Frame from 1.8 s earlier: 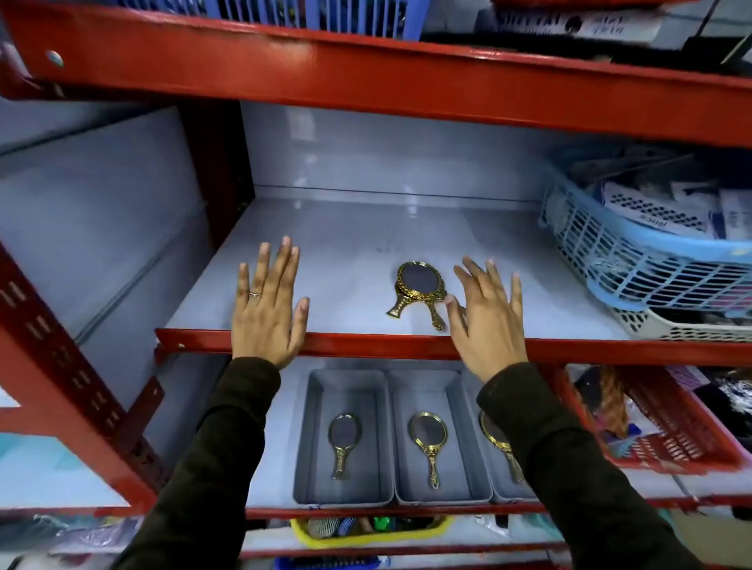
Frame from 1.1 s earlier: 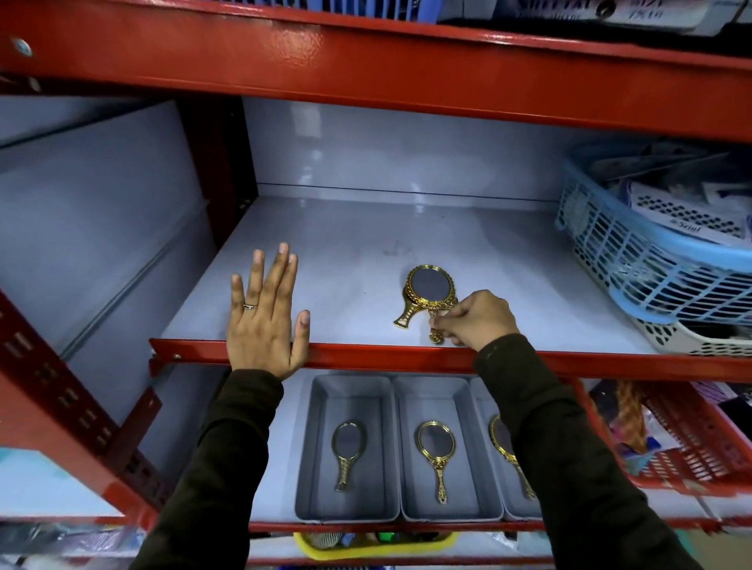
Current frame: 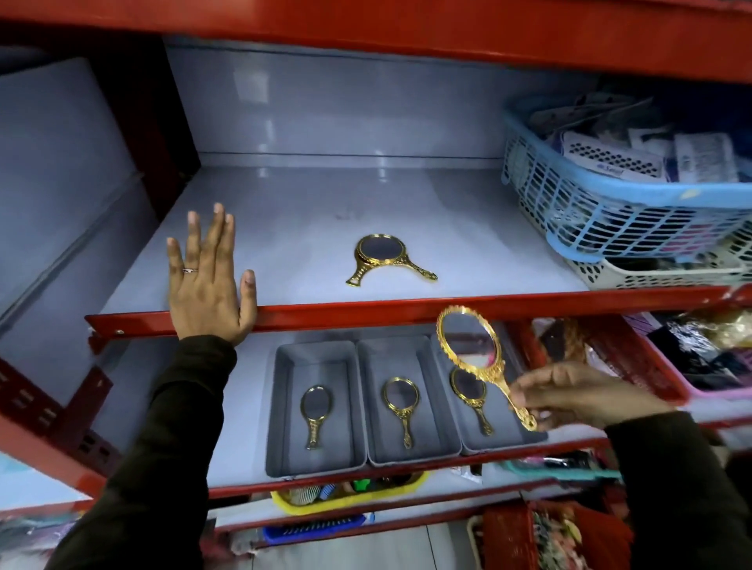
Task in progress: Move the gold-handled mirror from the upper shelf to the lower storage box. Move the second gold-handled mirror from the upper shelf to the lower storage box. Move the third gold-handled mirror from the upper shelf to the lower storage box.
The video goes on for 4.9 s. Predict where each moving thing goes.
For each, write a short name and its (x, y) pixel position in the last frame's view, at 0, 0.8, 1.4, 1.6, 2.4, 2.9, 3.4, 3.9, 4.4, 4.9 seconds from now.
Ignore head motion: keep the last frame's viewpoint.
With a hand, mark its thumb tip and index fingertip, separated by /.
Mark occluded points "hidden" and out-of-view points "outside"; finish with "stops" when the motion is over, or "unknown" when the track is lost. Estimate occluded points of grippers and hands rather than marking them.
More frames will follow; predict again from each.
ornate oval gold hand mirror: (479, 356) (478, 392) stops
round gold hand mirror: (390, 253) (390, 253) (390, 253) (390, 253) (382, 373) (401, 400) stops
small oval gold hand mirror: (363, 268) (363, 268) (363, 268) (363, 268) (363, 268) (363, 268) (363, 268) (364, 257) (358, 248) (335, 361)
right hand: (520, 408)/(505, 404) (500, 418)/(501, 418) (455, 330)/(453, 328) (424, 260)/(428, 259) (420, 410)/(415, 402) (415, 431)/(414, 426) (410, 399)/(407, 400) (349, 259)/(375, 262) (349, 271)/(369, 265) (352, 397)/(346, 396)

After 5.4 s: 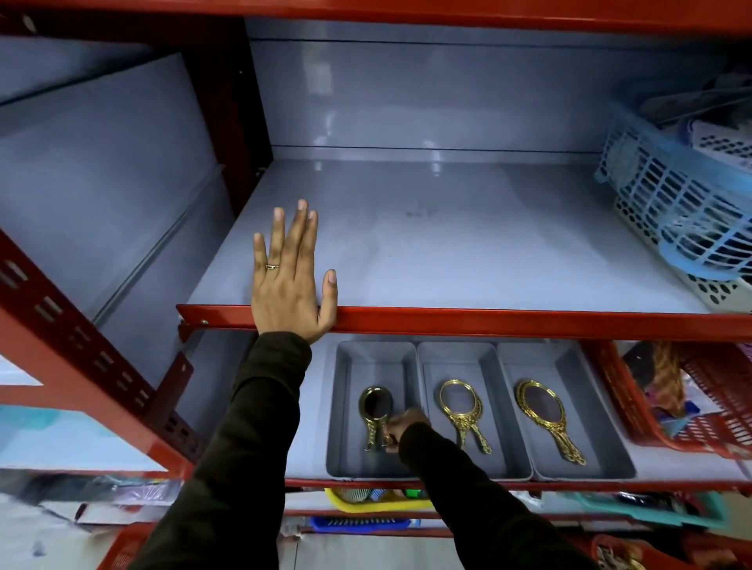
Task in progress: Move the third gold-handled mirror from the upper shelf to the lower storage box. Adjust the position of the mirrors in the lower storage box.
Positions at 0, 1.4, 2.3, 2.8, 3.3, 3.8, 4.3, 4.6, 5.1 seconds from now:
ornate oval gold hand mirror: (548, 415) (584, 411) (578, 407) (571, 407) (563, 403) (554, 404) (543, 409) stops
left hand: (324, 265)/(298, 209) (543, 417)/(534, 375) (546, 413)/(555, 427) (538, 389)/(531, 400) (539, 380)/(540, 394) (537, 375)/(536, 394) (481, 367)/(486, 375) (453, 384)/(453, 401) (446, 396)/(461, 417)
right hand: (381, 434)/(388, 432) (565, 418)/(558, 430) (577, 408)/(564, 434) (584, 385)/(565, 406) (577, 372)/(552, 397) (583, 376)/(562, 400) (558, 357)/(532, 376) (505, 362)/(486, 393) (488, 394)/(468, 420)

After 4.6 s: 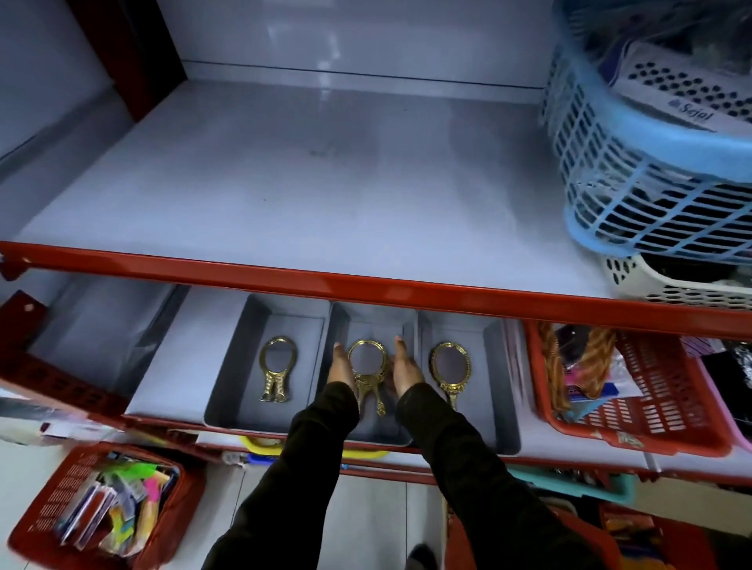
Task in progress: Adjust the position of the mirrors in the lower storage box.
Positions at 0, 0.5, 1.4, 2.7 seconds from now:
left hand: (343, 345)/(352, 361) (346, 356)/(367, 377) (344, 364)/(359, 382) (235, 344)/(265, 366)
right hand: (397, 327)/(387, 356) (386, 358)/(370, 381) (386, 363)/(369, 383) (290, 346)/(277, 373)

